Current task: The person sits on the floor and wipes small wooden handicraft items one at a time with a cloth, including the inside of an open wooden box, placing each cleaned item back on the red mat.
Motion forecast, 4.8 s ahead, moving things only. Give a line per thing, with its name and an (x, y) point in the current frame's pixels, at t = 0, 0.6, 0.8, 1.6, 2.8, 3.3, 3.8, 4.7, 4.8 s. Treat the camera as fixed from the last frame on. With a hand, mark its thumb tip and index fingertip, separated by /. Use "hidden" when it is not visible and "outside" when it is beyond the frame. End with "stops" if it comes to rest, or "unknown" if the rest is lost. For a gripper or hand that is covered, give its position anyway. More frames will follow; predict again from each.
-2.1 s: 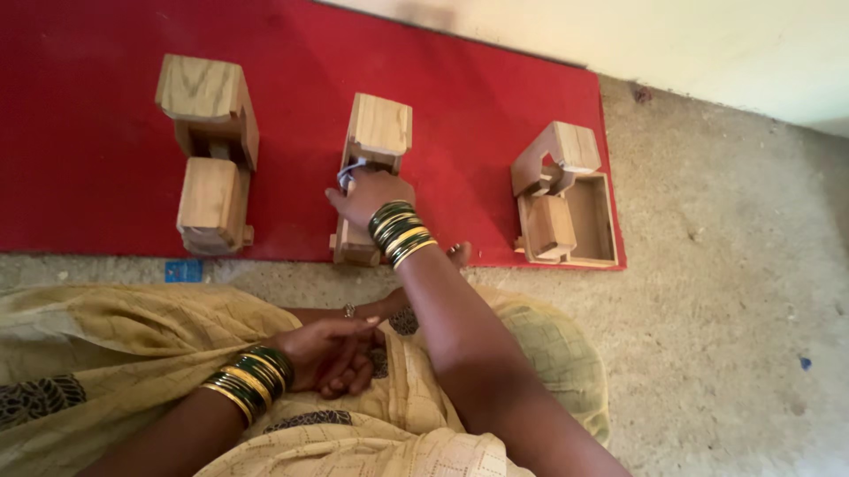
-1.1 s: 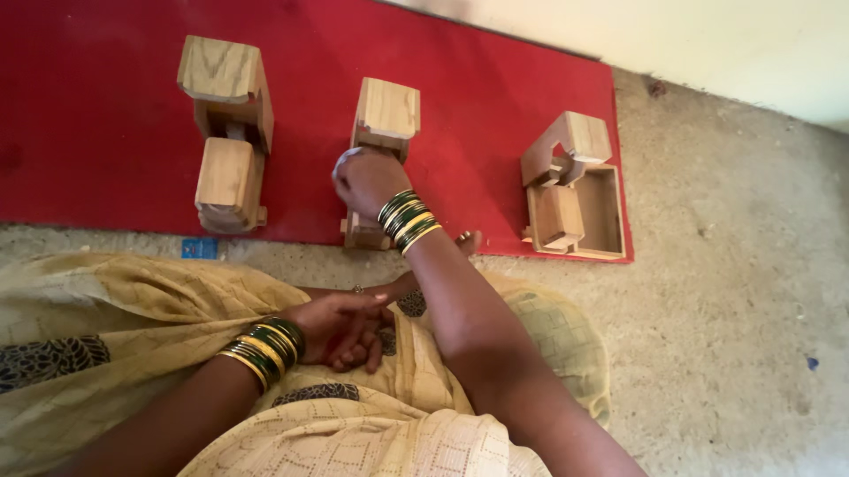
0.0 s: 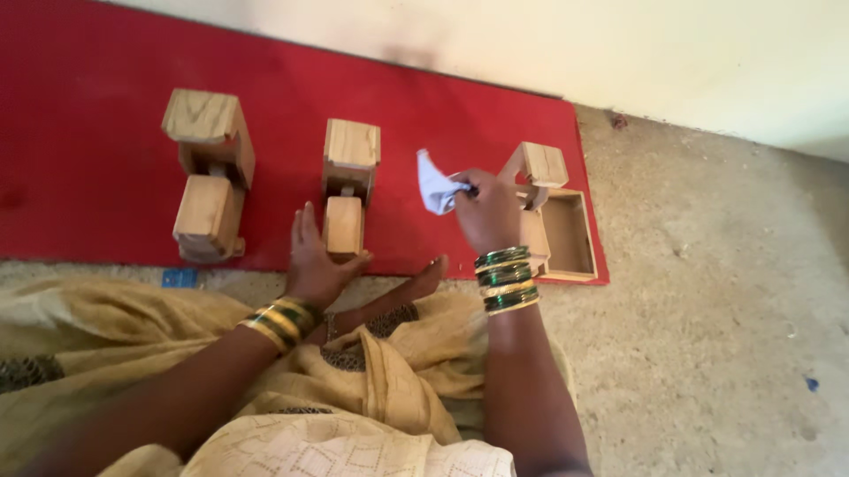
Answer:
small white cloth: (438, 187) (408, 205) (402, 210) (399, 224) (505, 194) (384, 191) (366, 200) (386, 218) (389, 215)
medium wooden handicraft stand: (348, 189) (284, 178) (268, 179) (253, 178) (261, 178) stops
small wooden handicraft stand: (533, 201) (533, 201) (533, 201) (533, 201) (504, 191) (391, 182) (370, 192) stops
left hand: (372, 257)/(302, 200) (304, 228)/(261, 188) (289, 223)/(242, 184) (271, 229)/(225, 184) (312, 288)/(285, 235) (312, 290)/(293, 240) (310, 288)/(297, 245) (310, 289)/(297, 254) (309, 290)/(296, 254)
right hand: (461, 190)/(456, 179) (433, 209)/(425, 196) (427, 213)/(418, 202) (425, 223)/(418, 213) (484, 219)/(516, 196) (367, 202)/(395, 181) (367, 199)/(368, 196) (392, 209)/(387, 201) (392, 207)/(388, 198)

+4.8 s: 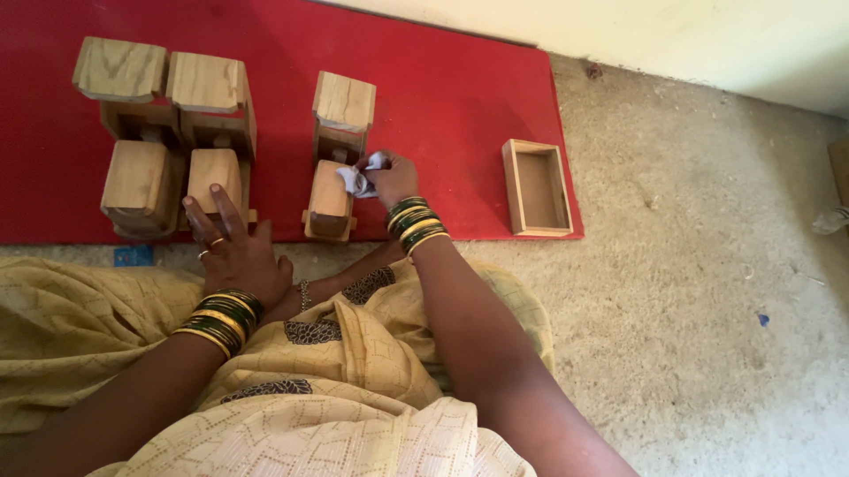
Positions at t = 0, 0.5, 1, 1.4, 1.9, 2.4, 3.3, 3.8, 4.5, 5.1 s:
small white cloth: (361, 178) (355, 174) (360, 188) (362, 178) (316, 198) (308, 213) (303, 232) (320, 161) (300, 217) (294, 180)
small wooden handicraft stand: (337, 155) (337, 155) (337, 155) (337, 155) (337, 155) (337, 155) (337, 155) (341, 155) (328, 180) (325, 182)
left hand: (282, 260)/(264, 223) (280, 259)/(263, 223) (283, 258)/(264, 224) (284, 256)/(266, 221) (284, 256)/(267, 224) (284, 251)/(269, 220) (301, 242)/(300, 216) (316, 159)/(310, 150) (304, 230)/(305, 220) (340, 189)/(333, 166)
right hand: (363, 169)/(358, 160) (345, 180)/(347, 165) (359, 193)/(359, 189) (364, 181)/(358, 172) (323, 213)/(320, 203) (330, 241)/(315, 227) (351, 204)/(362, 165) (325, 208)/(338, 163) (311, 217)/(336, 183) (346, 219)/(353, 202)

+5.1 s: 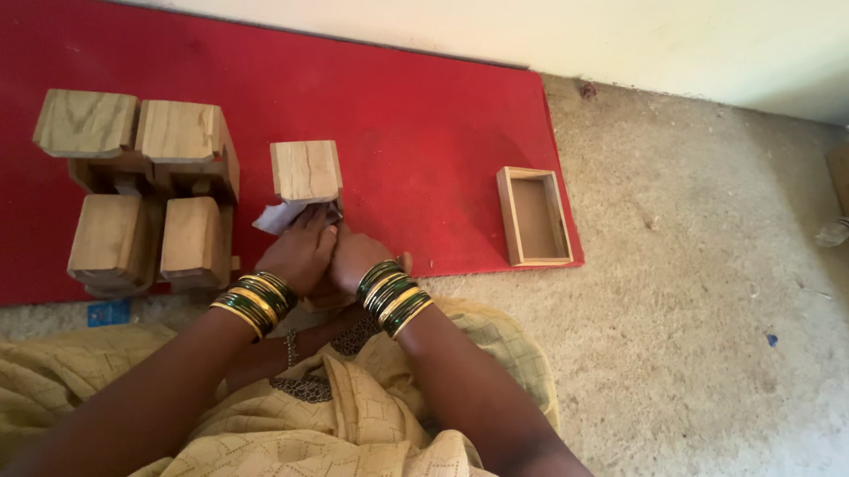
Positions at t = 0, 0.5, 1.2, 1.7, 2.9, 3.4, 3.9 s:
small white cloth: (281, 216) (297, 210) (283, 227) (262, 228) (309, 224) stops
left hand: (330, 225)/(322, 199) (314, 224)/(313, 210) (329, 229)/(323, 213) (311, 233)/(312, 221) (301, 240)/(311, 223) (305, 247)/(306, 218) (312, 248)/(306, 211)
right hand: (337, 254)/(344, 234) (314, 248)/(344, 239) (325, 267)/(342, 228) (318, 249)/(330, 246) (330, 258)/(333, 241) (328, 257)/(320, 213) (330, 259)/(328, 212)

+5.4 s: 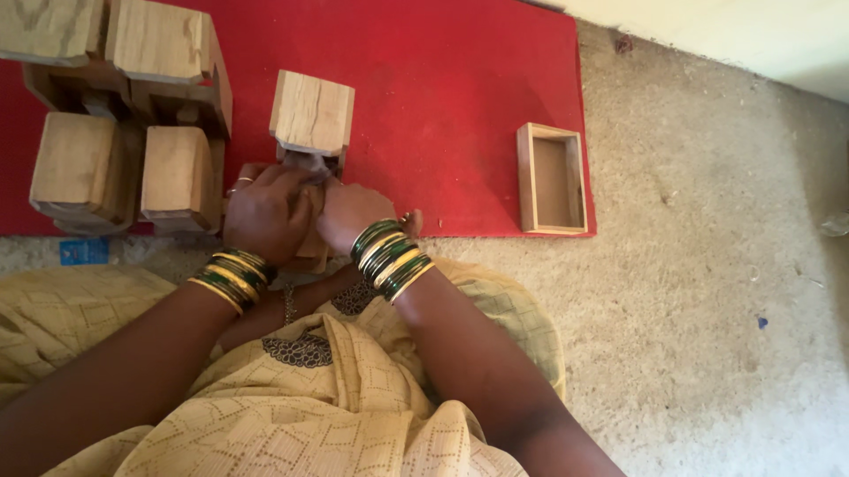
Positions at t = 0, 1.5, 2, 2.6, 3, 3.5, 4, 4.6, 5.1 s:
small white cloth: (316, 168) (323, 170) (323, 173) (337, 194) hidden hidden hidden (257, 226) (280, 233)
small wooden handicraft stand: (310, 167) (311, 165) (311, 162) (311, 166) (311, 165) (294, 162) (286, 162) (285, 164) (287, 157)
left hand: (304, 192)/(310, 171) (324, 199)/(325, 165) (327, 193)/(315, 151) (330, 193)/(323, 176) (339, 200)/(327, 189) (321, 185)/(285, 176) (321, 178)/(276, 197) (323, 289)/(285, 235) (291, 259)/(270, 260)
right hand: (327, 212)/(333, 183) (329, 214)/(332, 155) (328, 196)/(322, 174) (367, 171)/(372, 162) (349, 181)/(350, 159) (332, 186)/(344, 166) (325, 183)/(334, 171) (316, 191)/(323, 166) (312, 186)/(319, 155)

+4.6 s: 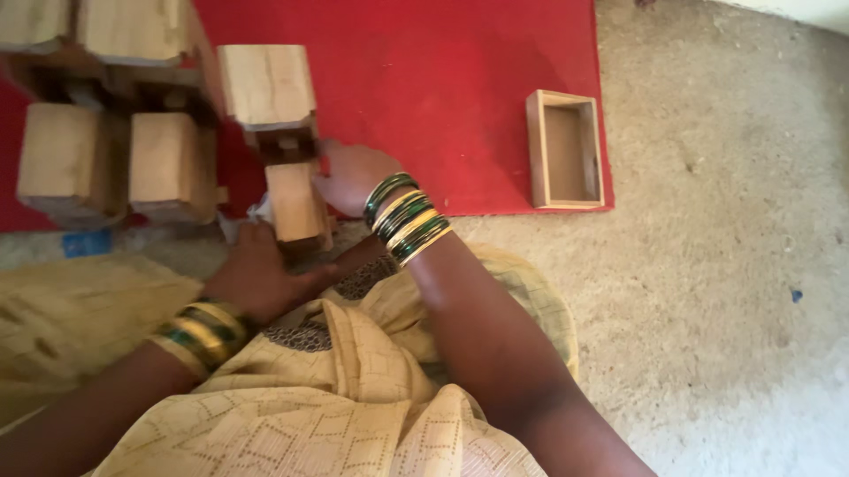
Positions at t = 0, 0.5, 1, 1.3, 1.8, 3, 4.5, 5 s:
small white cloth: (259, 212) (282, 219) (307, 226) (348, 153) (344, 164) (356, 87) (303, 116) (328, 113)
small wooden handicraft stand: (283, 147) (285, 140) (293, 140) (293, 140) (300, 140) (314, 122) stops
left hand: (329, 274)/(288, 220) (295, 244)/(275, 246) (245, 194)/(300, 203) (322, 242)/(270, 173) (338, 229)/(272, 142) (325, 221)/(287, 149) (321, 220)/(281, 159) (319, 220)/(284, 156)
right hand: (316, 173)/(323, 147) (312, 168)/(319, 136) (291, 198)/(278, 192) (354, 136)/(354, 104) (345, 182)/(345, 180) (343, 127)/(353, 79) (285, 139)/(285, 126) (324, 140)/(322, 121)

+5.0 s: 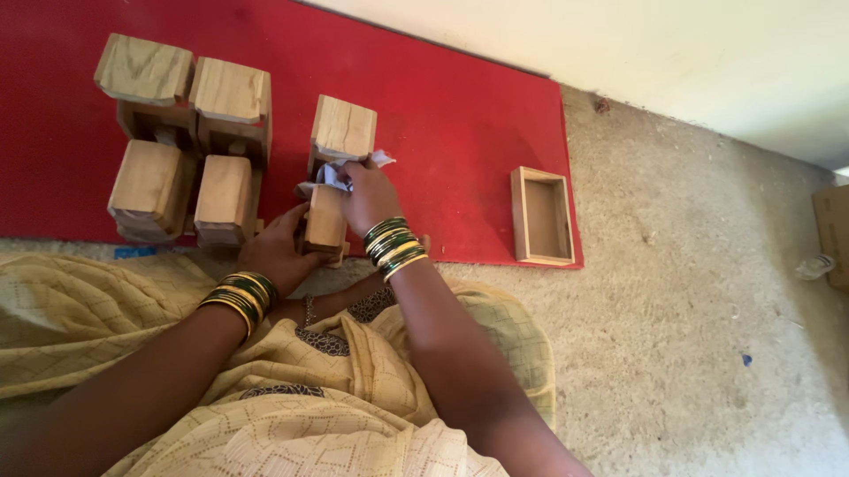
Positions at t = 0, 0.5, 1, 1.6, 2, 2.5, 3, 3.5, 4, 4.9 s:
small white cloth: (348, 171) (374, 163) (373, 122) (317, 124) (394, 108) (373, 171) (359, 235) (339, 263) (298, 228) (296, 229)
left hand: (330, 258)/(306, 202) (335, 260)/(305, 201) (336, 262)/(305, 202) (338, 260)/(310, 207) (339, 262)/(308, 208) (332, 261)/(309, 207) (338, 254)/(310, 202) (335, 252)/(307, 199) (309, 241)/(303, 218) (298, 249)/(294, 232)
right hand: (341, 192)/(341, 177) (385, 146)/(381, 137) (360, 165)/(356, 116) (287, 165)/(309, 132) (380, 123)/(378, 95) (370, 175)/(360, 149) (362, 227)/(359, 227) (349, 246)/(345, 240) (333, 216)/(319, 218) (310, 227)/(340, 178)

